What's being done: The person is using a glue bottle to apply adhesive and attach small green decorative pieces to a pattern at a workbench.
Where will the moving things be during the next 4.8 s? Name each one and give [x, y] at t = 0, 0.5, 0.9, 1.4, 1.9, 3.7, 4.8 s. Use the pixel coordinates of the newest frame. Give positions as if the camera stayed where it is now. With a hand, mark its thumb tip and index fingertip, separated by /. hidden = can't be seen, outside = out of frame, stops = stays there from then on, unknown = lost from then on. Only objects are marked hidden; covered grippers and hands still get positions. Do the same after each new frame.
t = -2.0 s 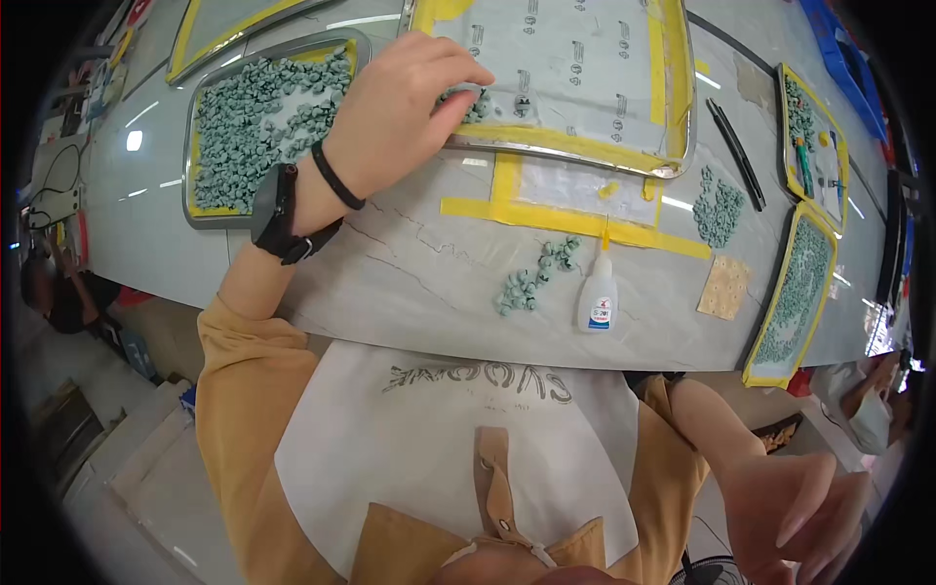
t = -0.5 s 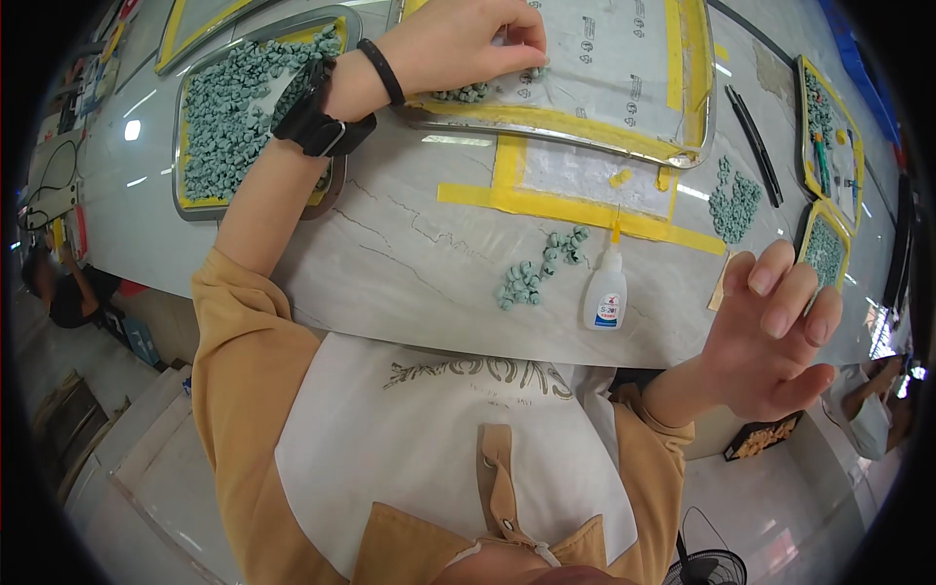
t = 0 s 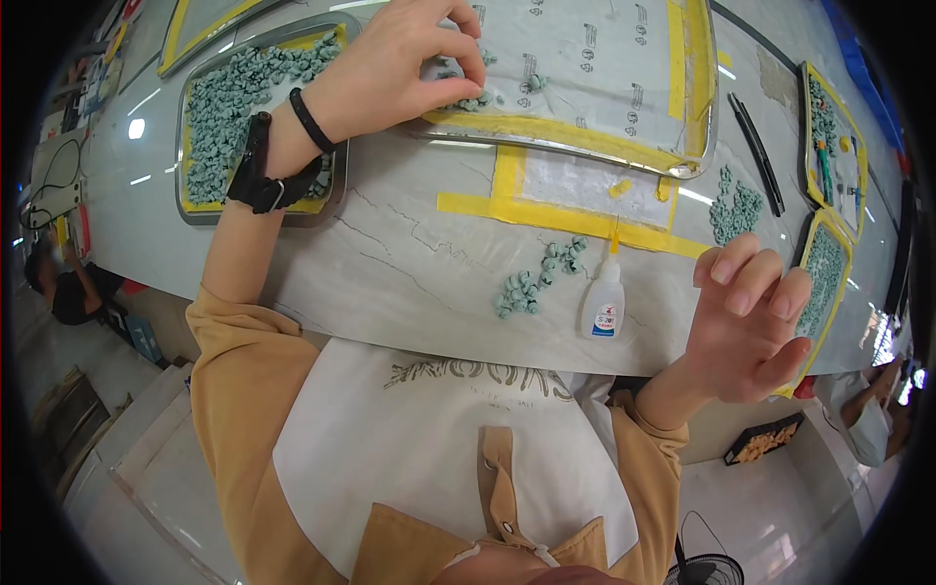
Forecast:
small green flower-shaped piece: hidden [482, 101] [453, 281] [509, 275] [505, 278] hidden hidden
left hand: [490, 93]/[488, 79] [473, 90]/[477, 79] [434, 260]/[433, 247] [496, 263]/[510, 257] [499, 266]/[518, 245] unknown
right hand: [812, 360]/[776, 317] [785, 326]/[746, 288] [592, 167]/[598, 152] [537, 98]/[533, 96] [537, 98]/[533, 93] [542, 102]/[535, 99] [538, 98]/[536, 86]

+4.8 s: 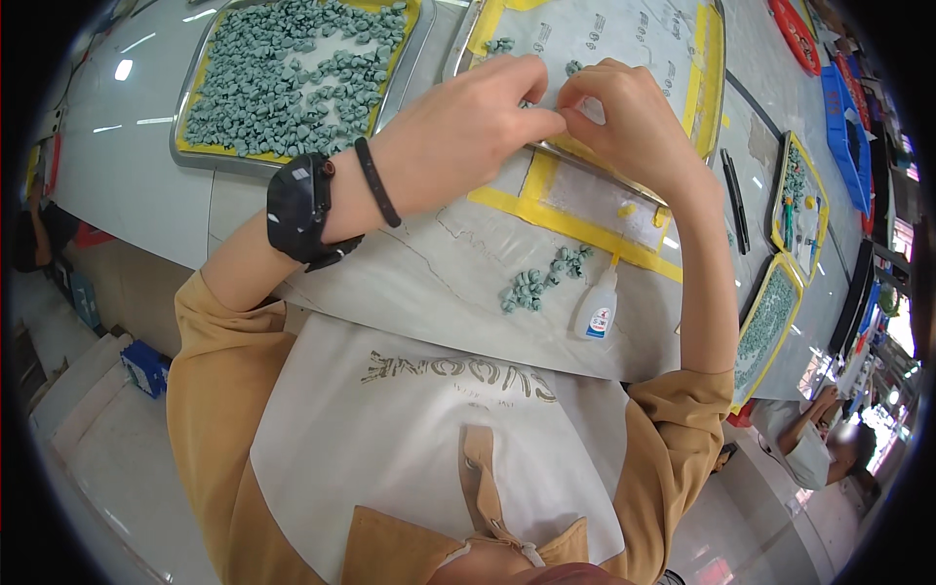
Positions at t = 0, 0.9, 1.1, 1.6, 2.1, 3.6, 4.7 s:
left hand: [509, 129]/[555, 118] [512, 131]/[529, 121] [513, 133]/[529, 122] [511, 130]/[529, 123] [505, 111]/[517, 108] [529, 312]/[578, 284] unknown
right hand: [574, 116]/[574, 106] [570, 105]/[570, 104] [568, 102]/[568, 101] [567, 102]/[567, 102] [572, 112]/[563, 107] [708, 278]/[708, 272] [590, 345]/[603, 275]

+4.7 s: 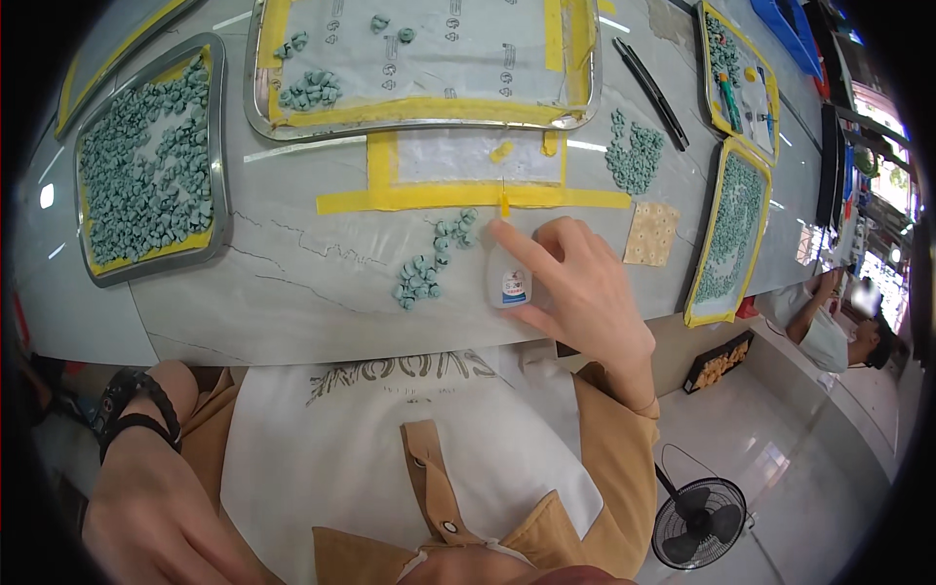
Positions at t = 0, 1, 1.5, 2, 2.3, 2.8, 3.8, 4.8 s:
white glue bottle with yellow nozzle: [507, 269] [524, 331] [519, 321] [518, 321] [539, 336] [525, 269] stops
small green flower-shaped piece: hidden [421, 233] [423, 236] [421, 235] [417, 230] [407, 237] [432, 307] [432, 292]
right hand: [520, 312]/[505, 235] [519, 363]/[463, 277] [488, 324]/[458, 270] [500, 351]/[462, 268] [493, 329]/[488, 270] [646, 214]/[652, 205] [496, 293]/[491, 277] [467, 278]/[478, 266]

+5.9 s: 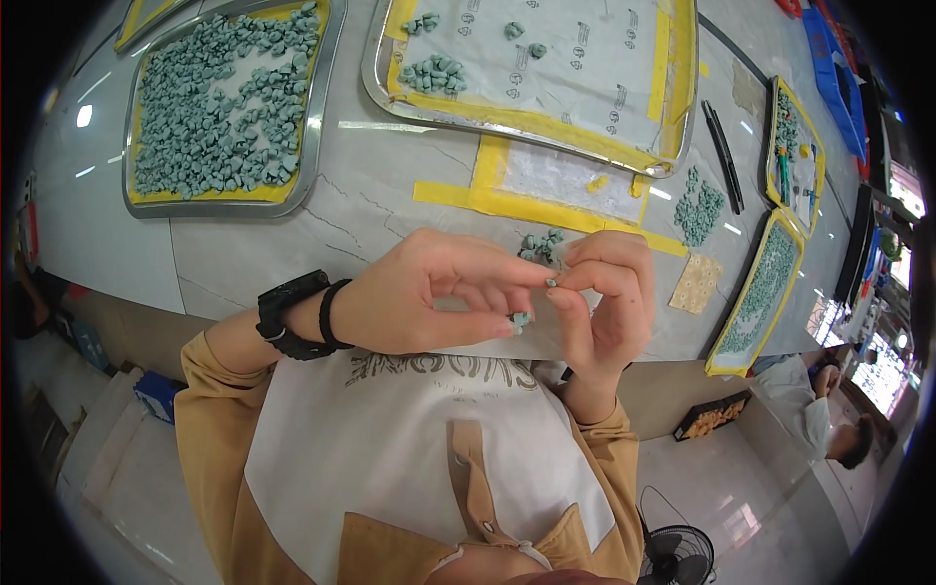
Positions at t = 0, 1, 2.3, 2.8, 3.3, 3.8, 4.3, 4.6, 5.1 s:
small green flower-shaped piece: [519, 319] [510, 288] [513, 322] [515, 311] [519, 285] [515, 277] [514, 276] [512, 265] [511, 260]
left hand: [495, 328]/[545, 281] [489, 302]/[525, 264] [492, 328]/[540, 268] [496, 304]/[537, 268] [496, 294]/[531, 265] [493, 288]/[525, 264] [491, 285]/[525, 258] [484, 276]/[515, 255] [488, 273]/[519, 247]
right hand: [535, 283]/[563, 274] [805, 209]/[806, 208] [550, 291]/[551, 279] [554, 281]/[551, 264] [538, 302]/[549, 290] [549, 296]/[533, 287] [533, 289]/[539, 281] [522, 280]/[529, 274] [529, 273]/[535, 258]

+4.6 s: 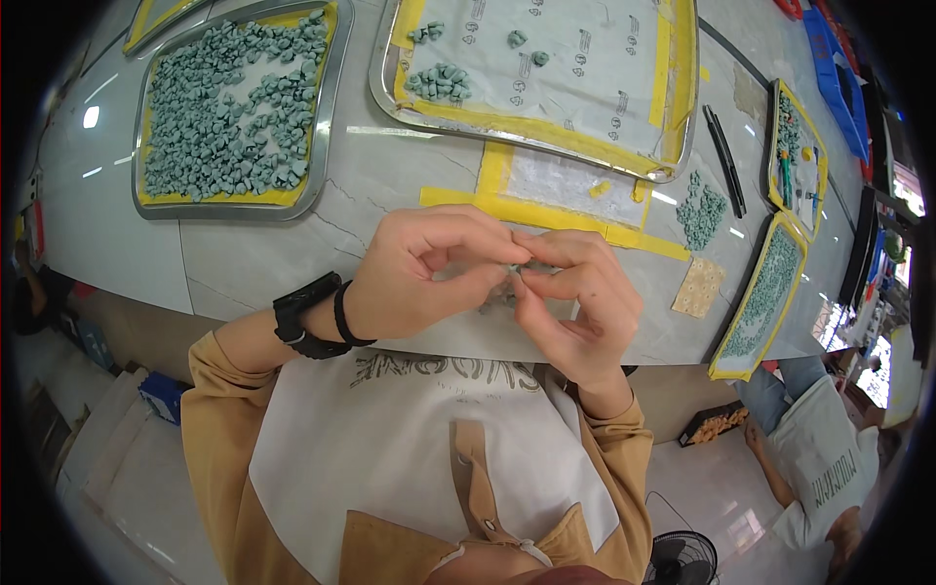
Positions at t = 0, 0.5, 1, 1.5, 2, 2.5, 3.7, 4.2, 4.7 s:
white glue bottle with yellow nozzle: [593, 299] [593, 299] [593, 299] [590, 308] [653, 373] [614, 355] [606, 356] [608, 353] [672, 378]
small green flower-shaped piece: [515, 269] [514, 264] [508, 218] hidden hidden hidden hidden hidden hidden
left hand: [487, 280]/[518, 259] [492, 277]/[521, 251] [484, 229]/[518, 198] [510, 268]/[535, 258] [513, 257]/[528, 241] [498, 258]/[524, 229] [505, 273]/[529, 243] stops
right hand: [525, 284]/[531, 278] [532, 276]/[537, 262] [543, 266]/[548, 248] [586, 356]/[602, 287] [612, 427]/[651, 313] [595, 411]/[581, 289] [593, 381]/[551, 295] [593, 373]/[552, 294] [656, 424]/[665, 328]

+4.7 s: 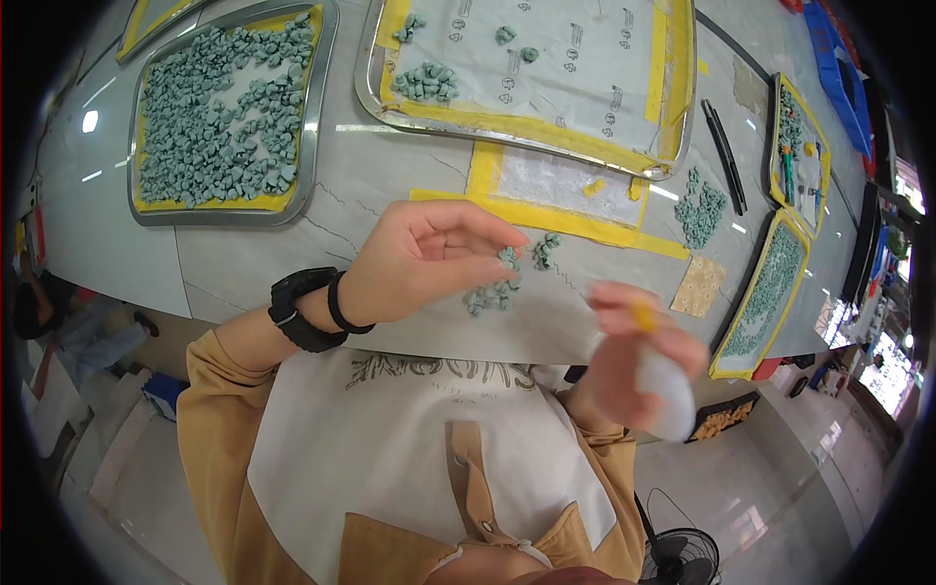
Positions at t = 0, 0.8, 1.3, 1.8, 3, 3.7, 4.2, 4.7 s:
white glue bottle with yellow nozzle: [663, 388] [679, 352] [584, 293] stops
small green flower-shaped piece: [507, 256] [505, 270] [500, 276] [504, 277] hidden [538, 410] hidden hidden
left hand: [490, 274]/[516, 242] [490, 282]/[515, 253] [484, 291]/[512, 260] [488, 291]/[514, 258] [507, 401]/[506, 367] [551, 407]/[537, 390] [553, 410]/[537, 398] [520, 383]/[524, 350]
right hand: [646, 433]/[657, 336] [629, 322]/[689, 284] [692, 283]/[702, 271] [687, 255]/[695, 245] [562, 397]/[572, 398] [581, 414]/[591, 412] [583, 418]/[591, 419] [558, 411]/[573, 411]

